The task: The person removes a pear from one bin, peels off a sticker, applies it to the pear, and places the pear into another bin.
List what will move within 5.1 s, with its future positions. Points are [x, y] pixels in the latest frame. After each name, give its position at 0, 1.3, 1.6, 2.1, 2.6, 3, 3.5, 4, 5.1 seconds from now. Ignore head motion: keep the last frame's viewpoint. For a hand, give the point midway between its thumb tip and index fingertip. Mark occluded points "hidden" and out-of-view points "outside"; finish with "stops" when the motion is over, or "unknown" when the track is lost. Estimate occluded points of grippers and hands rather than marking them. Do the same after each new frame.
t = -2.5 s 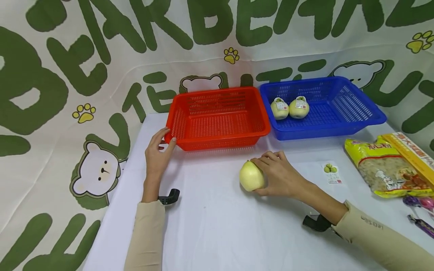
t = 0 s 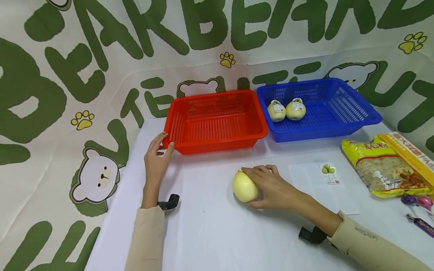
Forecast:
white sticker with fruit picture: [330, 175] [330, 175] [330, 175] [331, 174] [331, 167] [300, 166] [260, 170] [250, 184] [247, 188]
left hand: [164, 137] [188, 138] [275, 173] [320, 187] [322, 180] [288, 166] [251, 170] [238, 186] [241, 185]
right hand: [241, 189] [266, 180] [308, 164] [329, 169] [335, 164] [304, 164] [265, 170] [254, 183] [246, 189]

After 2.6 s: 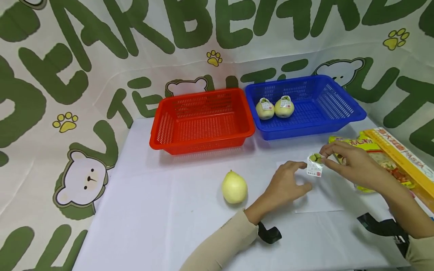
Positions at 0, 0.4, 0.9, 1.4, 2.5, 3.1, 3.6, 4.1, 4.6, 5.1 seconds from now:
pale yellow pear: [234, 188] [234, 188] [234, 188] [234, 188] [231, 189] [233, 191] [235, 189] [234, 188] [238, 190] [245, 166]
white sticker with fruit picture: [315, 165] [282, 165] [243, 169] [233, 184] [232, 187] [233, 185] [236, 188] [235, 184] [239, 186] [245, 162]
left hand: [307, 177] [273, 165] [236, 169] [224, 186] [228, 184] [230, 182] [229, 177] [233, 182] [235, 191] [244, 165]
right hand: [320, 161] [288, 162] [250, 169] [239, 182] [232, 189] [232, 181] [231, 177] [237, 177] [276, 159] [354, 111]

